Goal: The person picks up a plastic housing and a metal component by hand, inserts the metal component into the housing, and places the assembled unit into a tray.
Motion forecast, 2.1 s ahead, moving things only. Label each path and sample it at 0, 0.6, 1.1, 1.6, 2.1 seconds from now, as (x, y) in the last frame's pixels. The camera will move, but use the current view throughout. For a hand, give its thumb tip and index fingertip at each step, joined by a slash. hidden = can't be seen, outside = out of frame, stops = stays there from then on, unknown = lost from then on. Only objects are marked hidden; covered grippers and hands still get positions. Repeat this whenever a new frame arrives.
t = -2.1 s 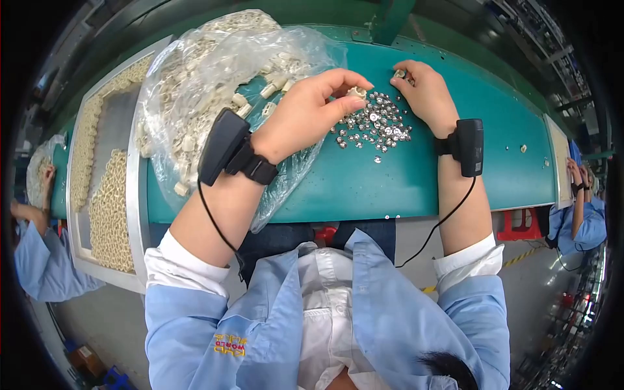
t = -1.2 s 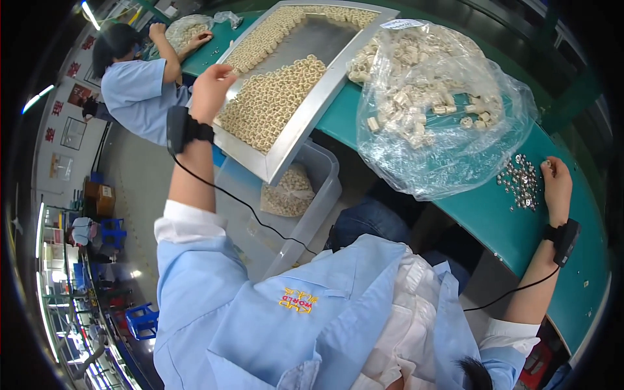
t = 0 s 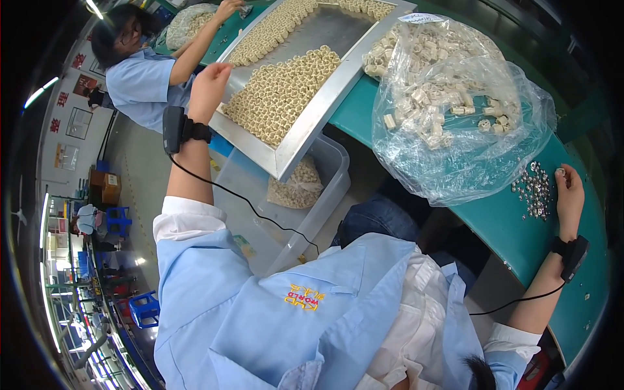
cream plastic housing: hidden (497, 213) (474, 211) hidden hidden
left hand: (233, 70)/(232, 68) (484, 175)/(495, 184) (477, 208)/(485, 211) (465, 242)/(462, 242) (440, 270)/(450, 263)
right hand: (560, 171)/(563, 166) (503, 219)/(505, 197) (471, 219)/(471, 178) (448, 249)/(447, 186) (421, 297)/(425, 212)

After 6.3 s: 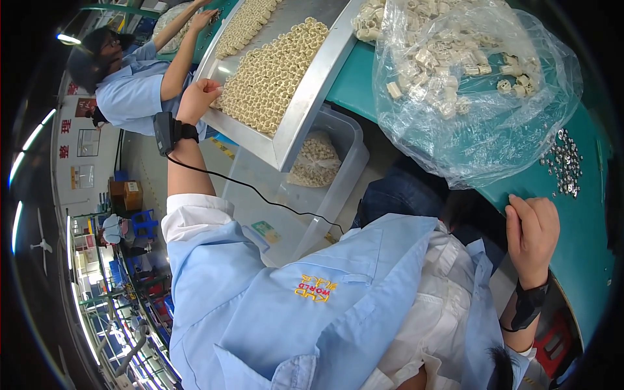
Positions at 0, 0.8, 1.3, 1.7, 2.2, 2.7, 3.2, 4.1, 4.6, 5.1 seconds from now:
cream plastic housing: hidden hidden hidden (500, 85) (545, 166) (548, 195) (548, 197) (548, 192) stops
small round metal component: hidden hidden hidden hidden hidden hidden hidden hidden (563, 145) (578, 157)
left hand: (218, 93)/(216, 88) (410, 110)/(419, 89) (495, 87)/(490, 79) (498, 86)/(498, 74) (543, 171)/(549, 161) (545, 199)/(553, 181) (544, 200)/(552, 180) unknown
right hand: (514, 207)/(517, 199) (525, 208)/(528, 201) (574, 141)/(575, 137) (582, 125)/(579, 124) (557, 148)/(559, 139) (566, 151)/(564, 144) (567, 152)/(566, 145) (569, 151)/(565, 143) (570, 153)/(565, 146) (586, 163)/(579, 156)

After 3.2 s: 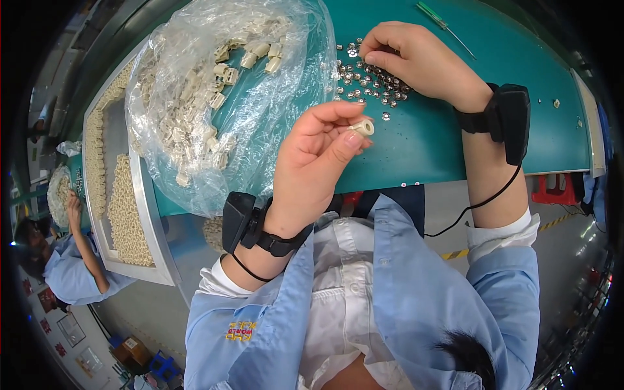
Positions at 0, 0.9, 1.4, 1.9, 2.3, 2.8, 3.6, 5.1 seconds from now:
cream plastic housing: (362, 128) (357, 125) (354, 123) (354, 124) (351, 121) (348, 120) (338, 125) (321, 119)
small round metal component: hidden hidden (357, 57) (366, 55) (365, 81) (353, 107) (352, 101) (330, 113)
right hand: (371, 56)/(368, 49) (373, 53)/(365, 50) (370, 55)/(364, 54) (381, 49)/(369, 51) (370, 78)/(362, 78) (359, 109)/(357, 105) (356, 102)/(362, 104) (335, 118)/(339, 120)

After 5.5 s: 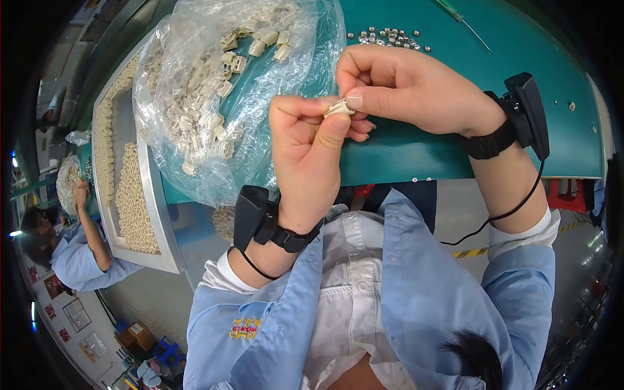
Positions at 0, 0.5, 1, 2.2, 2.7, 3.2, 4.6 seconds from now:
cream plastic housing: (339, 109) (349, 118) (336, 129) (109, 226) (128, 228) (127, 233) hidden
small round metal component: (341, 104) (339, 116) (337, 129) hidden hidden hidden hidden
left hand: (340, 114)/(321, 104) (346, 126)/(327, 112) (306, 131)/(329, 111) (108, 221)/(105, 219) (127, 226)/(125, 226) (122, 230)/(121, 228) (305, 78)/(313, 65)
right hand: (350, 103)/(355, 104) (359, 120)/(363, 111) (353, 95)/(349, 95) (372, 68)/(374, 67) (375, 64)/(377, 64) unknown

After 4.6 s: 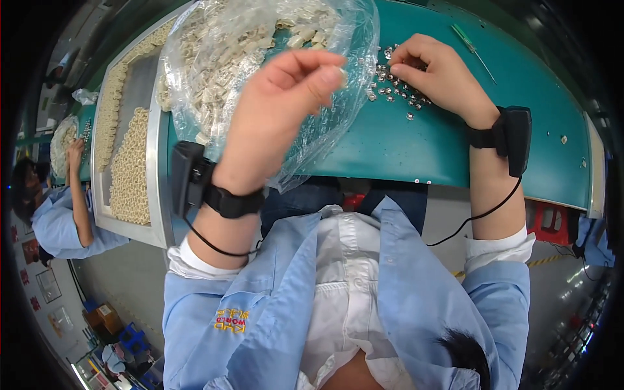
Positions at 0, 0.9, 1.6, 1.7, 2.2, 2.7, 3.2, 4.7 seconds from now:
cream plastic housing: hidden (359, 103) (359, 103) (359, 101) (358, 105) (361, 113) (362, 119) (357, 117)
small round metal component: hidden (392, 69) (372, 91) (368, 93) (363, 99) hidden hidden hidden
left hand: (330, 71)/(337, 62) (347, 95)/(362, 88) (346, 97)/(359, 89) (348, 97)/(359, 89) (354, 103)/(354, 96) (363, 120)/(353, 104) (366, 130)/(355, 111) (344, 101)/(351, 105)
right hand: (397, 67)/(398, 61) (396, 75)/(399, 70) (386, 88)/(376, 87) (379, 91)/(371, 89) (369, 101)/(364, 94) (372, 112)/(372, 108) (373, 116)/(376, 115) (363, 119)/(372, 117)

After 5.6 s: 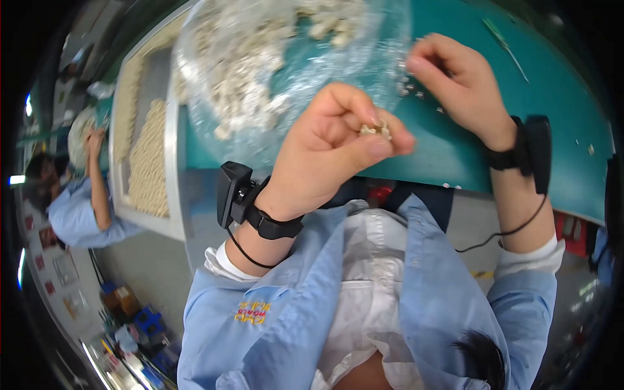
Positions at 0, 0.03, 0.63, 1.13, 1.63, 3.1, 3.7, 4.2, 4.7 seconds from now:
cream plastic housing: (374, 132) (366, 134) (118, 170) (137, 192) (137, 193) hidden hidden hidden hidden
cream plastic housing: hidden hidden hidden hidden hidden hidden (318, 44) (345, 53) (398, 98)
left hand: (369, 131)/(392, 101) (357, 132)/(380, 101) (117, 169)/(117, 166) (135, 192)/(134, 191) (132, 194)/(133, 192) (285, 28)/(275, 8) (327, 58)/(318, 35) (350, 67)/(349, 50) (404, 115)/(408, 95)
right hand: (411, 65)/(415, 66) (412, 67)/(416, 68) (420, 77)/(425, 79) (425, 75)/(428, 77) unknown

